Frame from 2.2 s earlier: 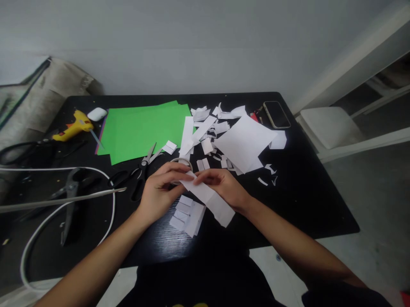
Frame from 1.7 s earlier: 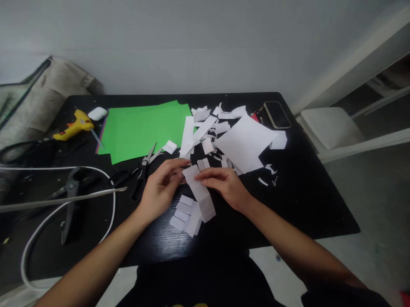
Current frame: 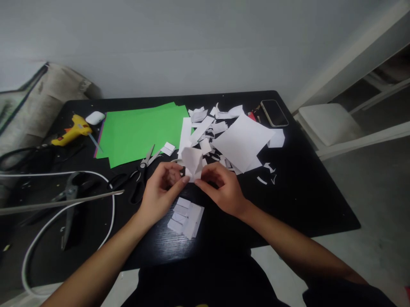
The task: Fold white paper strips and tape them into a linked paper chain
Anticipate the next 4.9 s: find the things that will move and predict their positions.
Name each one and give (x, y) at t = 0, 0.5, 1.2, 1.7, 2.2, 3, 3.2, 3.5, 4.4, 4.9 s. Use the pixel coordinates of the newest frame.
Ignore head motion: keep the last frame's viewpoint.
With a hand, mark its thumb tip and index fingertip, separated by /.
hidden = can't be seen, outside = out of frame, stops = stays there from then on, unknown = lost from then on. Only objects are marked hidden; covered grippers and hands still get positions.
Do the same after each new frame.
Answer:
white paper strip: (192, 165) (185, 177) (187, 175) (190, 181) (189, 175) (185, 174) (185, 173) (184, 175) (187, 181) (188, 180)
left hand: (188, 178)/(182, 170) (191, 180)/(185, 178) (190, 183)/(189, 181) (189, 182)/(185, 181) (192, 180)/(184, 179) (189, 180)/(187, 182) (188, 179)/(186, 182) (190, 182)/(186, 180) (191, 187)/(189, 183) (191, 181)/(182, 185)
right hand: (195, 182)/(200, 175) (195, 182)/(196, 173) (194, 183)/(195, 178) (195, 183)/(195, 179) (191, 190)/(194, 175) (196, 184)/(193, 184) (196, 184)/(190, 182) (196, 184)/(191, 183) (195, 184)/(196, 183) (190, 195)/(193, 179)

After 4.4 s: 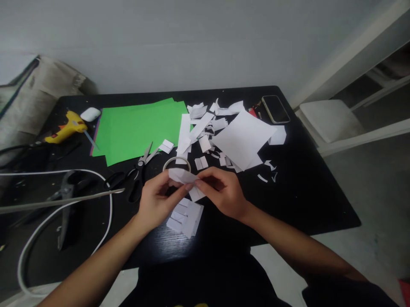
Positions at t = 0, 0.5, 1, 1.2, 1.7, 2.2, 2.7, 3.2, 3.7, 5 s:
white paper strip: (186, 179) (187, 179) (185, 176) (184, 177) (182, 180) (178, 179) (184, 192) (194, 195) (197, 198) (190, 186)
left hand: (190, 186)/(188, 181) (190, 179)/(181, 183) (184, 174)/(183, 173) (180, 172)/(182, 173) (183, 171)/(178, 184) (186, 177)/(181, 174) (184, 188)/(190, 185) (182, 198)/(194, 189) (185, 201)/(197, 190) (187, 178)/(187, 180)
right hand: (195, 183)/(195, 182) (189, 194)/(192, 177) (192, 189)/(193, 173) (195, 188)/(191, 179) (196, 187)/(190, 185) (194, 186)/(189, 186) (195, 187)/(191, 188) (199, 184)/(199, 178) (199, 183)/(197, 180) (194, 184)/(195, 175)

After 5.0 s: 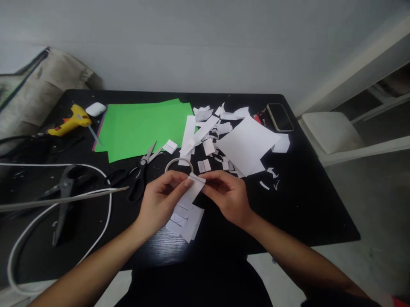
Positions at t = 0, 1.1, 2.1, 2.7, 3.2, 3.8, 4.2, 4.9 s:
white paper strip: (193, 188) (191, 187) (186, 185) (185, 185) (184, 188) (184, 188) (188, 181) (190, 184)
left hand: (190, 180)/(191, 183) (193, 180)/(190, 183) (191, 183)/(194, 182) (192, 183)/(191, 183) (191, 184)/(189, 184) (191, 184)/(189, 184) (193, 183)/(184, 175) (191, 181)/(183, 178)

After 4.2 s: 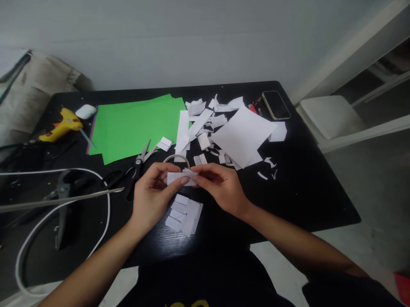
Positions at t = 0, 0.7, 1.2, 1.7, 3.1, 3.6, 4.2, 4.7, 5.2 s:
white paper strip: (183, 177) (185, 179) (184, 179) (185, 180) (184, 176) (190, 176) (191, 174) (187, 179) (191, 173)
left hand: (188, 178)/(178, 171) (186, 177)/(178, 175) (185, 176)/(179, 174) (184, 174)/(180, 175) (183, 173)/(177, 172) (188, 179)/(189, 176) (191, 189)/(192, 172) (187, 178)/(186, 173) (188, 177)/(184, 178)
right hand: (192, 179)/(190, 170) (192, 178)/(193, 170) (192, 178)/(193, 171) (192, 177)/(193, 172) (192, 188)/(192, 161) (194, 180)/(190, 164) (197, 176)/(194, 158) (192, 180)/(188, 170) (193, 175)/(196, 173)

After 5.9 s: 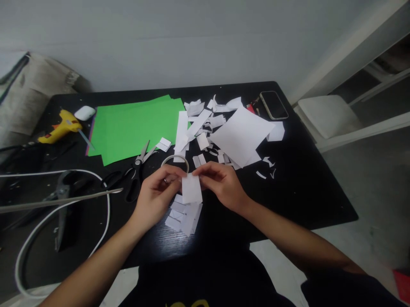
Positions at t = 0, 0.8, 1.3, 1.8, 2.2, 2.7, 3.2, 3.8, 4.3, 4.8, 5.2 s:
white paper strip: (192, 188) (194, 191) (191, 190) (190, 190) (193, 193) (188, 188) (188, 185) (190, 179) (187, 177) (185, 172) (185, 178)
left hand: (183, 178)/(185, 178) (181, 178)/(183, 175) (188, 179)/(186, 180) (186, 179)/(184, 182) (190, 181)/(189, 185) (183, 173)/(185, 179) (180, 180)/(183, 173) (185, 180)/(186, 172) (181, 173)/(178, 173) stops
right hand: (194, 178)/(193, 176) (194, 178)/(196, 172) (196, 179)/(193, 174) (195, 177)/(192, 173) (189, 180)/(191, 182) (196, 179)/(188, 169) (194, 183)/(189, 169) (192, 182)/(190, 166) (187, 193)/(188, 168) (186, 189)/(190, 178) (186, 190)/(188, 179)

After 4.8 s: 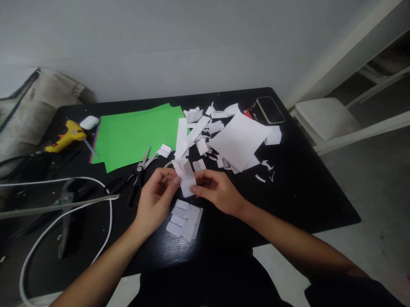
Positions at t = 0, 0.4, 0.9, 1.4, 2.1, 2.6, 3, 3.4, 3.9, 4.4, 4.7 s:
white paper strip: (185, 177) (185, 183) (191, 194) (182, 186) (183, 181) (184, 182) (184, 177) (188, 180) (190, 191) (186, 173) (189, 174)
left hand: (180, 178)/(179, 176) (185, 181)/(181, 178) (185, 185)/(186, 183) (180, 183)/(181, 180) (178, 179)/(178, 172) (178, 179)/(181, 173) (179, 178)/(180, 180) (177, 177)/(183, 178) (181, 181)/(180, 177) (174, 187)/(184, 183) (180, 193)/(193, 188)
right hand: (186, 194)/(190, 183) (186, 194)/(188, 184) (190, 189)/(193, 174) (188, 195)/(190, 181) (187, 200)/(186, 178) (187, 195)/(188, 185) (189, 192)/(194, 178) (189, 192)/(193, 176) (191, 188)/(190, 177) (197, 177)/(197, 171) (194, 177)/(198, 174)

